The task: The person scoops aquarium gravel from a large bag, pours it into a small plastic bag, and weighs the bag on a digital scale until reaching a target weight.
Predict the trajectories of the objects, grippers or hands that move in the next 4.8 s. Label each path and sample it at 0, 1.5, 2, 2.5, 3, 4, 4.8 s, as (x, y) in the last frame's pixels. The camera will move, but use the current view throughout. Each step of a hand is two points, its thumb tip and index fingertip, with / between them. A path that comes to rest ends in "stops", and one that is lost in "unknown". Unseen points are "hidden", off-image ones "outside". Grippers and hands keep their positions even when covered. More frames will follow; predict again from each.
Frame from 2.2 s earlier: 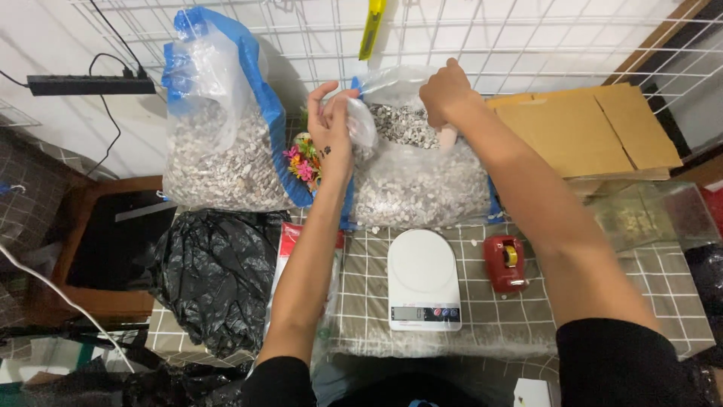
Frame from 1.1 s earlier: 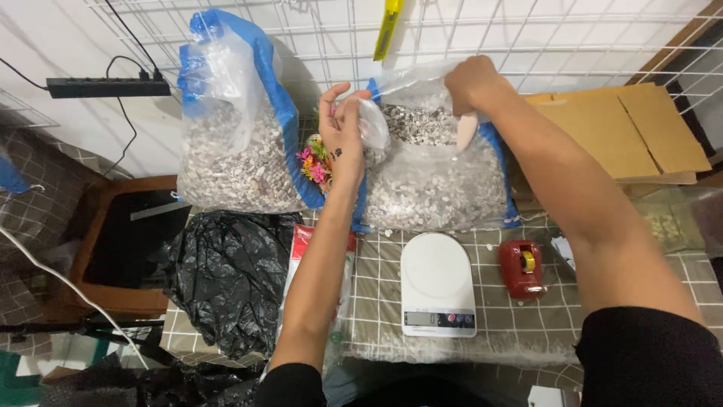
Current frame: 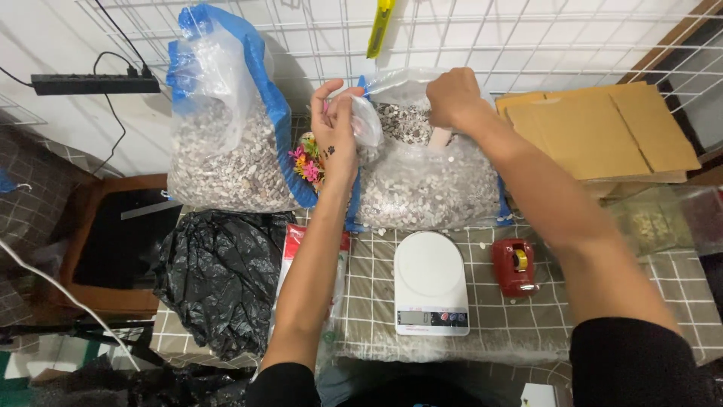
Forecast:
pale pink plastic scoop: (441, 136) (406, 132) (405, 143) (429, 142) (453, 134) (544, 52) (439, 125)
small clear plastic bag: (365, 124) (358, 120) (363, 122) (378, 125) (389, 134) (385, 136) (392, 137)
left hand: (346, 96)/(340, 85) (340, 91)/(332, 76) (345, 94)/(334, 78) (363, 97)/(353, 94) (376, 102)/(372, 101) (390, 126)/(390, 113) (382, 125)/(397, 108)
right hand: (436, 113)/(446, 112) (408, 122)/(418, 134) (410, 143)/(416, 146) (447, 143)/(447, 143) (470, 122)/(470, 119) (560, 66)/(557, 33) (455, 134)/(450, 117)

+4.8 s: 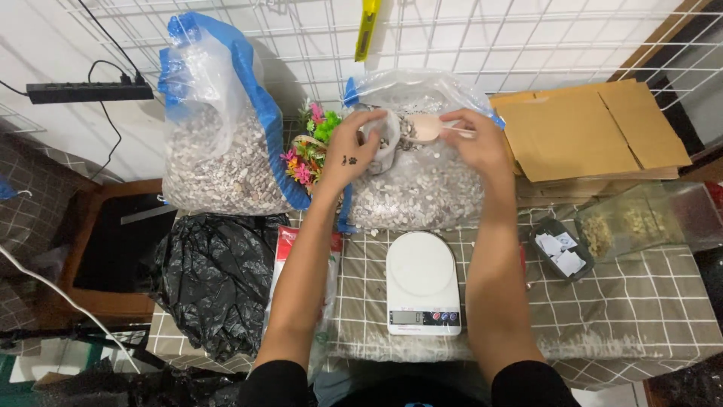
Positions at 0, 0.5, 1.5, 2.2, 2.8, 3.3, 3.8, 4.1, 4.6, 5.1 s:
pale pink plastic scoop: (430, 128) (438, 113) (428, 136) (415, 138) (435, 119) (413, 120) (403, 123) (400, 123) (423, 141) (410, 139)
right hand: (446, 136)/(442, 119) (447, 123)/(449, 105) (437, 138)/(434, 128) (425, 143)/(427, 137) (447, 128)/(450, 118) (415, 133)/(420, 122) (413, 138)/(412, 127) (411, 136)/(405, 127) (436, 145)/(435, 137) (421, 144)/(424, 138)

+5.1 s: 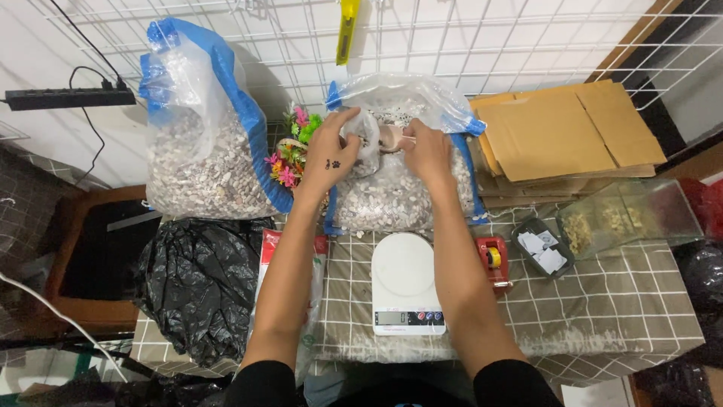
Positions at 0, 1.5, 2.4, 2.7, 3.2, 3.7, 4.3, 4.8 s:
pale pink plastic scoop: (392, 138) (378, 126) (400, 130) (403, 130) (411, 110) (378, 114) (410, 132) (406, 126)
right hand: (403, 142)/(406, 137) (390, 135)/(388, 126) (406, 138)/(408, 130) (412, 134)/(415, 127) (425, 116)/(429, 107) (390, 126)/(387, 120) (418, 135)/(421, 130) (419, 129)/(422, 123)

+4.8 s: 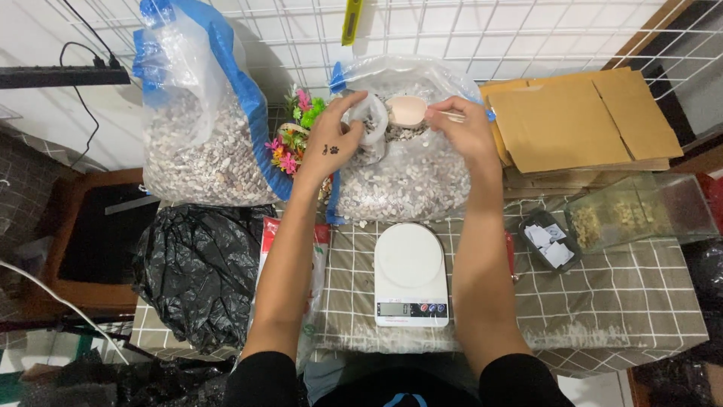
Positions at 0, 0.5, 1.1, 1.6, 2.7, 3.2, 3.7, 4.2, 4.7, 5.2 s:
pale pink plastic scoop: (413, 111) (395, 118) (427, 108) (404, 94) (453, 154) (420, 206) (477, 220) (459, 226) (490, 199) (490, 209)
small clear plastic bag: (368, 128) (368, 129) (375, 130) (373, 133) (429, 168) (409, 258) (422, 283) (414, 265) (410, 246) (415, 226)
left hand: (353, 124)/(368, 95) (354, 124)/(371, 102) (364, 125)/(379, 95) (354, 120)/(367, 98) (413, 105)/(419, 94) (384, 239)/(401, 223) (416, 287)/(407, 237) (413, 250)/(403, 233) (424, 262)/(403, 228) (434, 263)/(411, 228)
right hand: (427, 114)/(430, 108) (399, 123)/(403, 119) (440, 113)/(446, 106) (416, 105)/(422, 96) (462, 188)/(448, 190) (437, 230)/(428, 229) (488, 247)/(480, 247) (467, 249)/(460, 245) (455, 226)/(462, 214) (457, 230)/(451, 216)

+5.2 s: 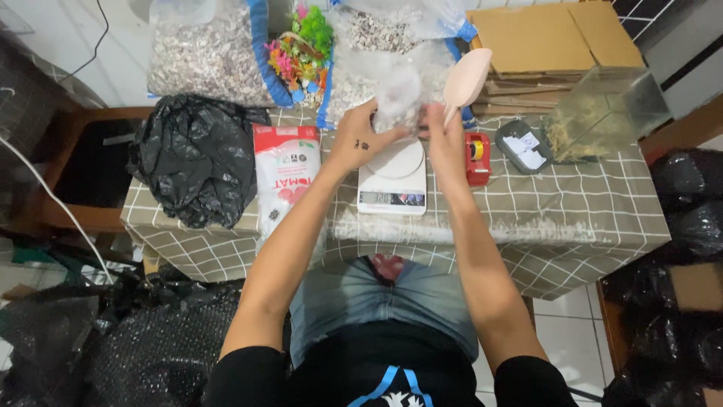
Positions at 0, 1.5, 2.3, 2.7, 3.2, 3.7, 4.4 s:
pale pink plastic scoop: (465, 83) outside outside (455, 50) (445, 75) (487, 71) (486, 70)
small clear plastic bag: (398, 102) (411, 17) (413, 28) (402, 84) (398, 116) stops
left hand: (413, 135)/(394, 110) (400, 28)/(389, 42) (406, 21)/(396, 9) (397, 100)/(390, 77) (390, 133)/(382, 112) (367, 138)/(381, 96) (377, 149)/(385, 90)
right hand: (434, 101)/(431, 100) outside (429, 26)/(452, 12) (401, 87)/(421, 80) (402, 112)/(411, 108) (435, 105)/(452, 99) (432, 130)/(444, 103)

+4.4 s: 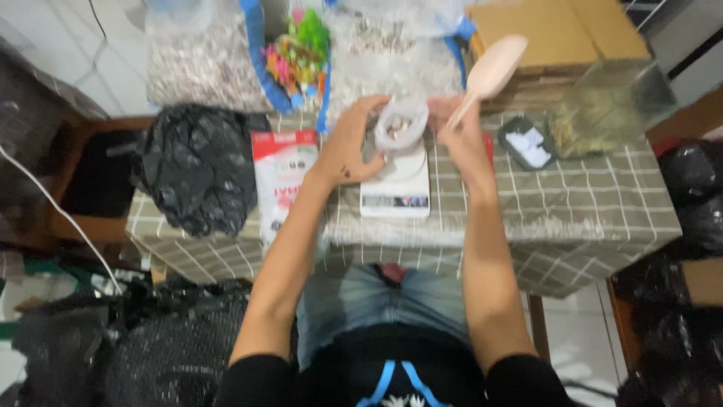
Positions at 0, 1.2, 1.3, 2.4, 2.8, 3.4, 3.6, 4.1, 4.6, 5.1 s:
pale pink plastic scoop: (491, 74) outside outside outside outside outside (468, 36) (467, 78) (486, 80) (444, 75)
small clear plastic bag: (400, 128) (425, 25) (416, 24) (409, 20) (412, 22) (407, 37) (408, 80) (398, 123) stops
left hand: (383, 158)/(389, 98) (410, 39)/(409, 51) (409, 40)/(412, 41) (405, 36)/(400, 35) (407, 33)/(392, 33) (401, 48)/(383, 26) (402, 96)/(390, 65) (386, 149)/(381, 120) (370, 129)/(368, 117) (394, 128)/(389, 103)
right hand: (438, 136)/(449, 108) (432, 4)/outside outside (411, 7)/outside (418, 6)/outside (419, 45)/(447, 30) (416, 97)/(442, 83) (421, 127)/(431, 110) (438, 124)/(460, 120) (402, 133)/(427, 120)

